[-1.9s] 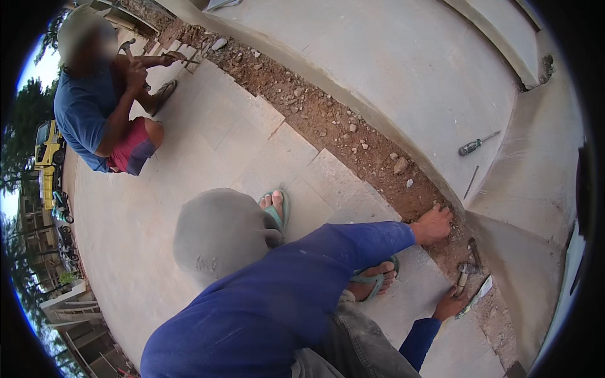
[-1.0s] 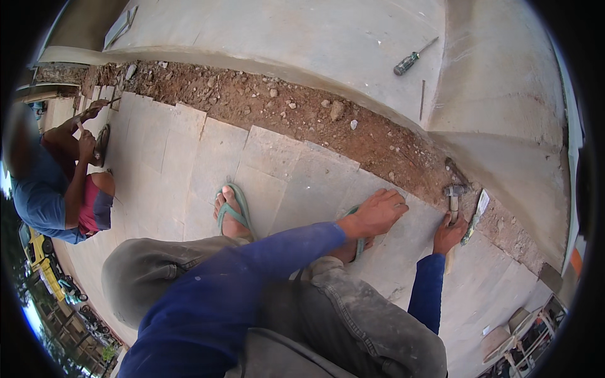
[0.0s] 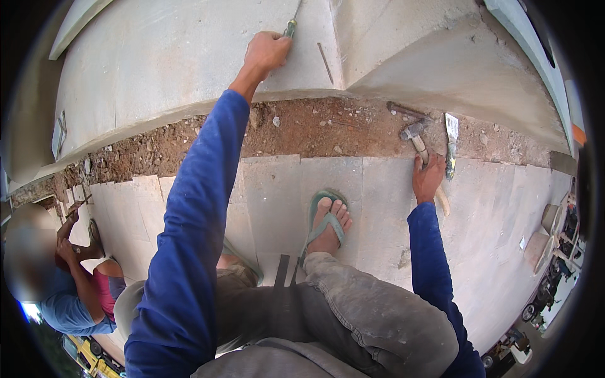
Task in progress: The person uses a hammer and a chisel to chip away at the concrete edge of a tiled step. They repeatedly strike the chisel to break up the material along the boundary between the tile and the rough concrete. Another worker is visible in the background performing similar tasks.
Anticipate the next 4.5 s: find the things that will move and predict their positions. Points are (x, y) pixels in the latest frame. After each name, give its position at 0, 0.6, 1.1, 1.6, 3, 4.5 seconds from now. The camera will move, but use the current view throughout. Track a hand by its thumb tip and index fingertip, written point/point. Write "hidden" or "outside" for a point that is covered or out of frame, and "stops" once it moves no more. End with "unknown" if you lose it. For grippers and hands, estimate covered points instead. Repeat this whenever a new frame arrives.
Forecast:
wooden-handled ball-peen hammer: (420, 146) (419, 143) (418, 143) (419, 143) (268, 99) (256, 96)
green-handled screwdriver: (291, 26) (246, 23) (290, 78) (287, 125) (291, 138) (296, 142)
left hand: (286, 43)/(283, 45) (221, 22)/(233, 28) (303, 72)/(289, 66) (274, 101)/(273, 105) (292, 126)/(297, 129) (293, 131)/(293, 132)
right hand: (420, 156)/(429, 147) (418, 154)/(429, 145) (417, 153)/(427, 145) (418, 154)/(427, 147) (252, 102)/(255, 101) (237, 97)/(236, 94)

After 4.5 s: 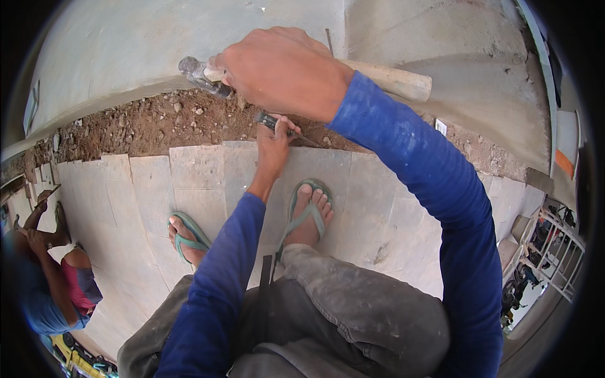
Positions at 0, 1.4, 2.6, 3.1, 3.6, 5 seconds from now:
wooden-handled ball-peen hammer: (260, 76) (384, 144) (381, 156) (252, 58) (234, 56) (255, 118)
green-handled screwdriver: (288, 130) (288, 127) (272, 110) (269, 114) (268, 112) hidden
left hand: (285, 118)/(283, 119) (278, 104)/(284, 114) (276, 92)/(277, 101) (274, 97)/(278, 109) (276, 102)/(279, 111) (292, 132)/(281, 119)
right hand: (239, 74)/(237, 70) (362, 131)/(363, 121) (375, 164)/(389, 153) (258, 64)/(261, 53) (252, 66)/(244, 62) (253, 128)/(258, 119)

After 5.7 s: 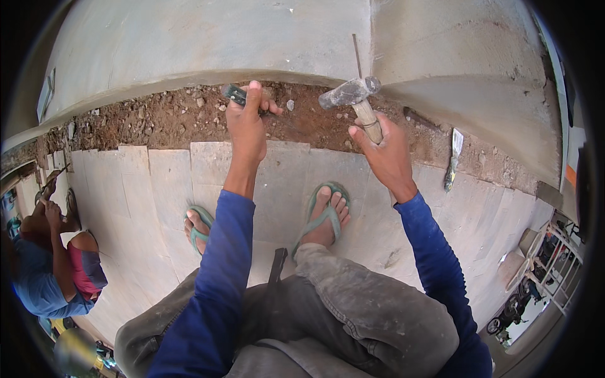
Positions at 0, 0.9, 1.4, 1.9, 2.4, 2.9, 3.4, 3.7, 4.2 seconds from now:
wooden-handled ball-peen hammer: (370, 124) (389, 227) (377, 244) (370, 231) (382, 227) (380, 234) (379, 232) (376, 232) (386, 232)
green-handled screwdriver: (253, 101) (295, 121) (299, 129) (304, 131) (317, 179) (355, 231) (380, 213) (385, 208) (380, 204)
left hand: (255, 83)/(261, 96) (309, 142)/(304, 130) (306, 149)/(306, 137) (311, 154)/(311, 145) (316, 204)/(324, 197) (362, 253)/(364, 246) (398, 225)/(388, 222) (402, 216)/(389, 214) (402, 206)/(384, 204)
right hand: (352, 128)/(361, 121) (384, 223)/(379, 225) (370, 242)/(372, 239) (365, 231)/(372, 229) (375, 228)/(380, 222) (373, 234)/(380, 224) (374, 236)/(379, 226) (370, 233)/(378, 224) (385, 232)/(386, 227)

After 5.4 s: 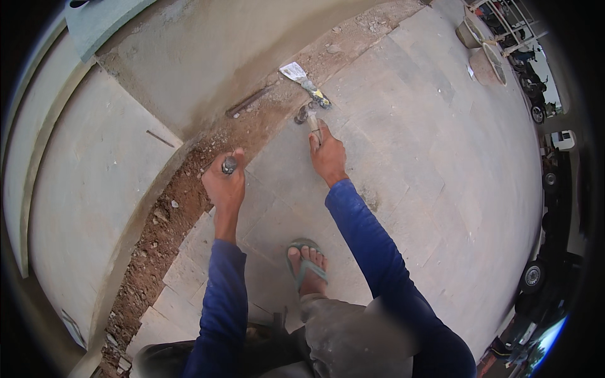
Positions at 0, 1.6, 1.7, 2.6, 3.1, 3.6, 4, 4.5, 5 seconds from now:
wooden-handled ball-peen hammer: (316, 130) (364, 88) (364, 87) (366, 83) (361, 82) (369, 80) (375, 72) (348, 51) (322, 40)
putty knife with yellow-black handle: (306, 84) (299, 89) (299, 92) (289, 212) stops
rusty steel chisel: (251, 99) (251, 99) (251, 99) (251, 99) (243, 120) (275, 82) (273, 95) (283, 93) (296, 95)
left hand: (240, 151)/(235, 159) (308, 98)/(294, 108) (306, 103)/(294, 112) (260, 142)/(260, 159) (239, 116)/(238, 125) (282, 85)/(268, 85) (275, 98)/(268, 103) (284, 98)/(278, 102) (298, 99)/(293, 99)
right hand: (313, 135)/(321, 120) (366, 95)/(365, 77) (367, 96)/(365, 78) (370, 91)/(366, 76) (366, 87)/(363, 73) (369, 85)/(369, 75) (372, 77)/(374, 73) (350, 56)/(342, 52) (335, 48)/(310, 33)

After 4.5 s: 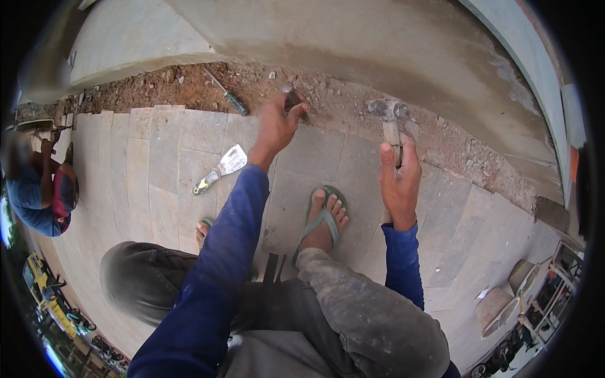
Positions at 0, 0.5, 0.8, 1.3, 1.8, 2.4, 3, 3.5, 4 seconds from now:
wooden-handled ball-peen hammer: (392, 139) (339, 95) (333, 112) (331, 123) (363, 129) (397, 135) (350, 94) (379, 132) (413, 154)
rusty steel chisel: (295, 100) (297, 113) (299, 118) (303, 119) (286, 98) (309, 102) (312, 108) (313, 139) (331, 106)
left hand: (303, 105)/(297, 102) (310, 118)/(306, 113) (313, 121)/(307, 116) (313, 125)/(310, 117) (302, 91)/(295, 90) (318, 106)/(310, 107) (324, 118)/(321, 112) (321, 150)/(323, 146) (340, 110)/(333, 107)
right hand: (382, 144)/(391, 134) (339, 115)/(342, 77) (335, 133)/(331, 90) (334, 143)/(330, 105) (360, 143)/(369, 107) (391, 147)/(404, 116) (350, 110)/(356, 76) (376, 144)/(387, 116) (407, 162)/(420, 141)

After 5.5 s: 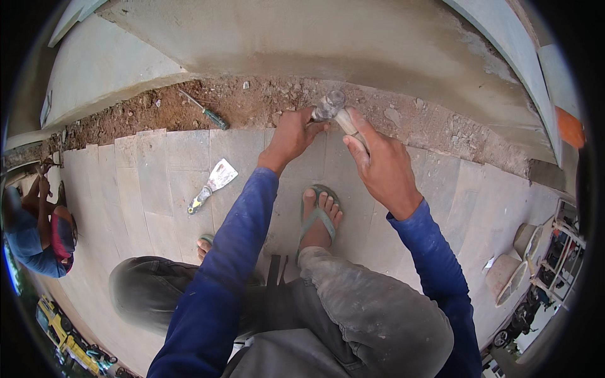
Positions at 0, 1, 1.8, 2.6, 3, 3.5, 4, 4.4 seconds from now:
wooden-handled ball-peen hammer: (349, 126) (386, 153) (375, 122) (265, 68) (336, 82) (417, 143) (405, 113) (420, 118)
rusty steel chisel: (315, 116) (284, 105) (275, 107) (277, 119) (301, 103) (338, 109) (339, 113) (341, 116)
left hand: (325, 126)/(318, 117) (294, 106)/(287, 105) (285, 108)/(285, 109) (272, 109)/(274, 109) (307, 99)/(304, 97) (350, 115)/(345, 109) (350, 117)/(343, 117) (346, 121)/(339, 119)
right hand: (357, 134)/(360, 102) (383, 161)/(393, 136) (371, 135)/(380, 108) (270, 78)/(267, 57) (335, 99)/(340, 67) (418, 146)/(417, 138) (408, 110)/(408, 107) (408, 113)/(409, 109)

